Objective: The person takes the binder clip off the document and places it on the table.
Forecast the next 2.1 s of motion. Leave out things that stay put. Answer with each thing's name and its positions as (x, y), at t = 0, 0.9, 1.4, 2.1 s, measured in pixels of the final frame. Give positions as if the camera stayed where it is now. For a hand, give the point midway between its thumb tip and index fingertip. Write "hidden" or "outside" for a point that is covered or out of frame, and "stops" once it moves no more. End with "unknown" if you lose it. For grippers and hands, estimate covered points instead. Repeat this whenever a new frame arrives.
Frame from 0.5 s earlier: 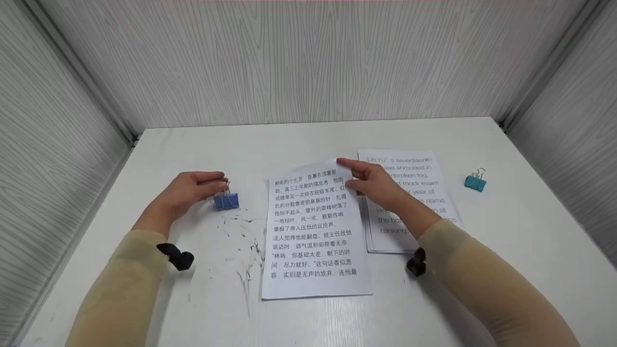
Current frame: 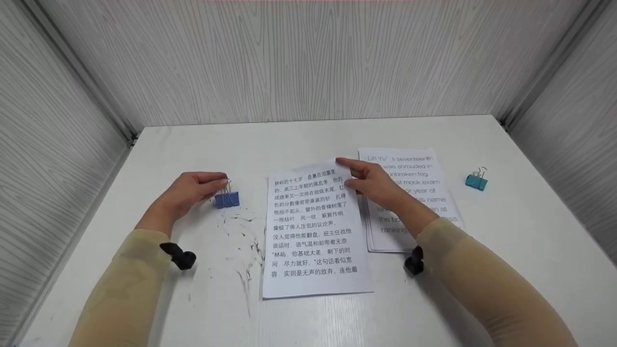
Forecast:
left hand: (223, 176) (263, 165) (304, 202) unknown
right hand: (335, 167) (350, 167) (367, 200) (368, 210)

